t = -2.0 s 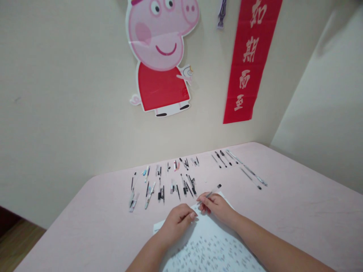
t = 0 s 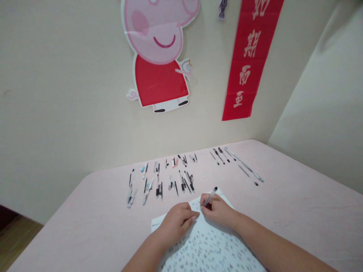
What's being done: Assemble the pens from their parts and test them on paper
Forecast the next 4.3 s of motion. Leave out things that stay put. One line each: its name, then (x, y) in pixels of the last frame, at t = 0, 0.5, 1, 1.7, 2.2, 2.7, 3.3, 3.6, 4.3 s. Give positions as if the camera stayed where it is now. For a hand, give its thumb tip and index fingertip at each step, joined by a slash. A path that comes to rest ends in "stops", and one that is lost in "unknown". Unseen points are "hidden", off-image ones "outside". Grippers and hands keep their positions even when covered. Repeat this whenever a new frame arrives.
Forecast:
clear pen with black end: (210, 197) (210, 196) (213, 192) (213, 194) (204, 196) (205, 192) (195, 218) (199, 225) (205, 193)
left hand: (196, 217)/(200, 222) (197, 216)/(201, 221) (197, 216)/(200, 221) (197, 215)/(199, 224) (194, 213)/(194, 224) (195, 210)/(197, 217) (187, 201)/(186, 192) (187, 200)/(187, 195) (190, 202)/(189, 199)
right hand: (205, 209)/(204, 211) (205, 207)/(204, 210) (204, 204)/(204, 206) (206, 186)/(203, 181) (202, 186)/(196, 179) (203, 185)/(197, 176) (190, 212)/(179, 201) (188, 215)/(178, 202) (193, 194)/(194, 196)

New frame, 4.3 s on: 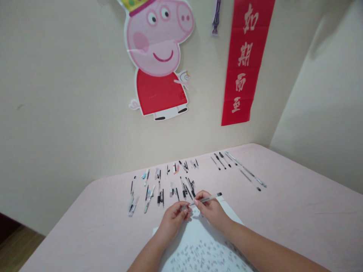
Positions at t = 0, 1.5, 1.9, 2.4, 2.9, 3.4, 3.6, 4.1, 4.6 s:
clear pen with black end: (206, 199) (200, 203) (196, 200) (208, 174) (215, 172) (211, 166) stops
left hand: (191, 209)/(190, 206) (193, 217)/(198, 216) (192, 213)/(194, 215) (190, 209)/(187, 194) (192, 210)/(191, 202) (192, 211)/(191, 204) (192, 211)/(192, 205) (193, 215)/(194, 212) (197, 226)/(207, 220)
right hand: (194, 201)/(195, 203) (188, 208)/(193, 211) (199, 191)/(201, 195) (216, 173)/(213, 173) (218, 176)/(213, 173) (216, 173)/(213, 168) (216, 172)/(213, 166) (215, 171)/(212, 165) (208, 170)/(206, 165)

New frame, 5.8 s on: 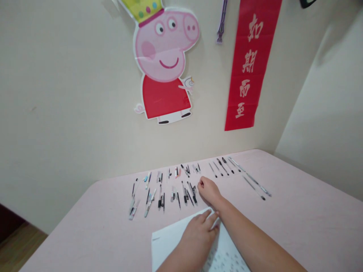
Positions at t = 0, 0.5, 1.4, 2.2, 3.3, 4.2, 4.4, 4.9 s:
pen barrel with black grip: (192, 193) (192, 192) (180, 196) (176, 196) (165, 194) (164, 196) (165, 195) (170, 194)
thin black ink refill: hidden hidden (192, 187) (193, 189) (190, 193) (191, 196) (192, 196) (188, 196)
left hand: (214, 238)/(225, 230) (189, 210)/(197, 208) (187, 196)/(186, 201) (182, 195)/(180, 197) (168, 193)/(169, 195) (166, 194)/(167, 195) (166, 193)/(167, 195) (176, 192)/(175, 196)
right hand: (201, 184)/(200, 186) (194, 199)/(198, 201) (188, 196)/(192, 199) (195, 194)/(195, 192) (200, 197)/(198, 197) (205, 200)/(200, 200) (205, 200)/(201, 200) (199, 197)/(198, 199)

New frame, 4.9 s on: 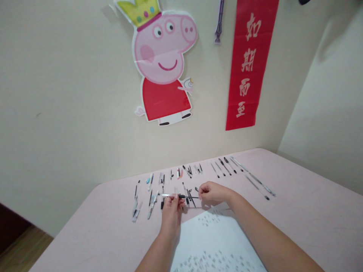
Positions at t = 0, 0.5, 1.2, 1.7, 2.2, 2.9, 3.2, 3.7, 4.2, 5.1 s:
right hand: (202, 198)/(201, 200) (190, 197)/(193, 197) (193, 192)/(189, 192) (192, 192)/(191, 194) (191, 194)/(190, 196) (191, 195)/(188, 195) stops

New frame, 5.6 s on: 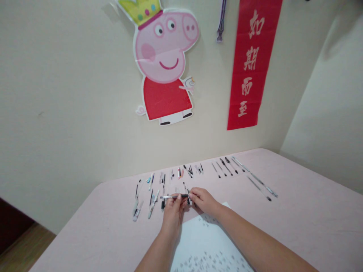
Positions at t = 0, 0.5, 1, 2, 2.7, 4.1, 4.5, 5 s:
pen barrel with black grip: (175, 196) (175, 198) (176, 198) (184, 202) (228, 211) (225, 211) stops
left hand: (183, 194)/(181, 196) (178, 192)/(180, 195) (180, 193)/(180, 196) (192, 201)/(190, 200) (193, 215)/(203, 215) (198, 223)/(209, 228) stops
right hand: (189, 195)/(193, 201) (191, 196)/(190, 196) (190, 196)/(190, 197) (192, 198)/(191, 199) (219, 224)/(214, 223) (219, 225)/(214, 225) stops

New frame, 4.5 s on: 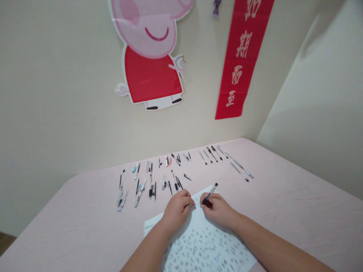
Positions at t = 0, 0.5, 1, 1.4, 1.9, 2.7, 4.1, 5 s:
pen barrel with black grip: (210, 193) (210, 194) (210, 194) (210, 194) (210, 193) (218, 192) (194, 181) (200, 178)
left hand: (186, 206)/(197, 209) (186, 206)/(197, 209) (186, 206)/(196, 209) (187, 206)/(197, 209) (186, 206)/(196, 209) (187, 205)/(196, 209) (184, 190)/(181, 185) (175, 181)/(175, 187)
right hand: (205, 207)/(201, 208) (206, 208)/(201, 209) (207, 207)/(202, 209) (206, 207)/(202, 208) (206, 207)/(202, 208) (206, 196)/(203, 196) (189, 178)/(185, 174) (189, 174)/(183, 181)

